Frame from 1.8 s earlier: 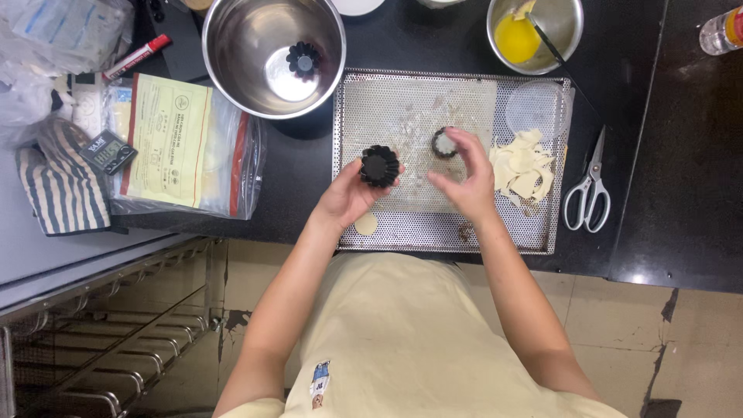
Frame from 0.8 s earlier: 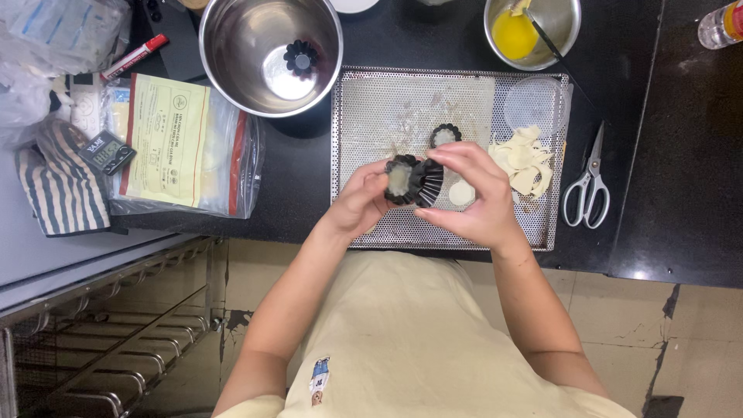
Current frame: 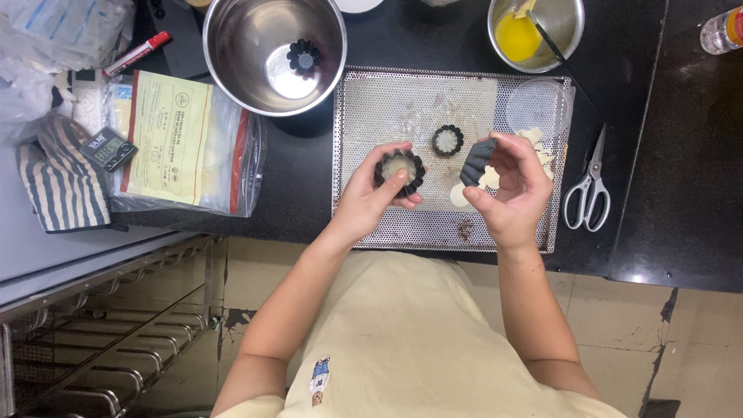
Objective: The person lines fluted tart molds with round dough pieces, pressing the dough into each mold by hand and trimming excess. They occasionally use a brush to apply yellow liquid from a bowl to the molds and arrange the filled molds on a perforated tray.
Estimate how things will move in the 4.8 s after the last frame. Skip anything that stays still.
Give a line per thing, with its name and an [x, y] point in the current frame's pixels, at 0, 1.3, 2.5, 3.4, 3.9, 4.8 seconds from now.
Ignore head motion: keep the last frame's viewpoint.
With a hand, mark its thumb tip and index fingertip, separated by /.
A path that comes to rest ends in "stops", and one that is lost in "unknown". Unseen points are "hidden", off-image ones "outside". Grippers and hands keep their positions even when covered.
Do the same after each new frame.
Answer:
dough-lined black fluted tart mold: [399, 172] [417, 176] [414, 188] [407, 192] [413, 192] [424, 180]
empty black fluted tart mold: [478, 163] [435, 182] [494, 183] [502, 177] [502, 180] [446, 196]
left hand: [405, 172]/[412, 146] [397, 165]/[424, 147] [389, 177]/[426, 158] [420, 184]/[430, 171] [417, 185]/[433, 164] [413, 207]/[431, 148]
right hand: [465, 188]/[493, 136] [419, 206]/[444, 155] [479, 212]/[511, 154] [488, 205]/[518, 149] [486, 209]/[517, 152] [438, 217]/[463, 173]

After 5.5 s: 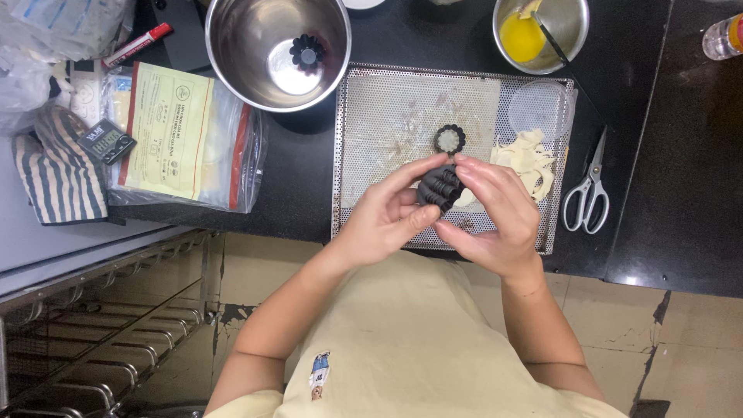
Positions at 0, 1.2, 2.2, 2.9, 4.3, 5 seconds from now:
dough-lined black fluted tart mold: [432, 187] [419, 191] [413, 190] [419, 185] stops
empty black fluted tart mold: [443, 188] [484, 204] [482, 196] [463, 205] [432, 239] [461, 228]
left hand: [433, 215]/[441, 159] [388, 182]/[428, 163] [416, 175]/[434, 169] [420, 183]/[435, 160] [408, 174]/[425, 155] [396, 177]/[426, 156]
right hand: [435, 217]/[458, 171] [471, 234]/[498, 173] [464, 222]/[501, 166] [447, 232]/[470, 178] [437, 266]/[428, 218] [456, 253]/[467, 202]

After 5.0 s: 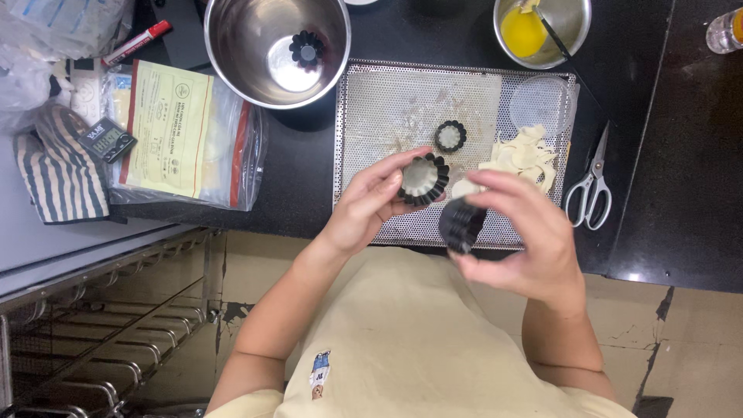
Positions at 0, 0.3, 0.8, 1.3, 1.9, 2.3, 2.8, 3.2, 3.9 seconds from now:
dough-lined black fluted tart mold: [421, 179] [436, 192] [438, 215] [440, 218] [448, 238] [436, 264] [427, 266] [432, 265] [450, 263]
empty black fluted tart mold: [462, 224] [453, 201] [450, 215] [450, 218] [457, 240] [446, 263] [438, 267] [441, 266] [455, 264]
left hand: [397, 173]/[427, 152] [426, 206]/[442, 160] [435, 247]/[444, 187] [436, 247]/[445, 193] [451, 269]/[449, 210] [443, 224]/[447, 183] [431, 202]/[472, 200] [439, 213]/[466, 213] [448, 221]/[470, 230]
right hand: [457, 250]/[468, 198] [446, 226]/[472, 180] [441, 243]/[463, 194] [440, 248]/[460, 197] [472, 233]/[441, 170] [482, 253]/[453, 194] [472, 299]/[414, 215] [455, 254]/[389, 232] [456, 243]/[416, 253]

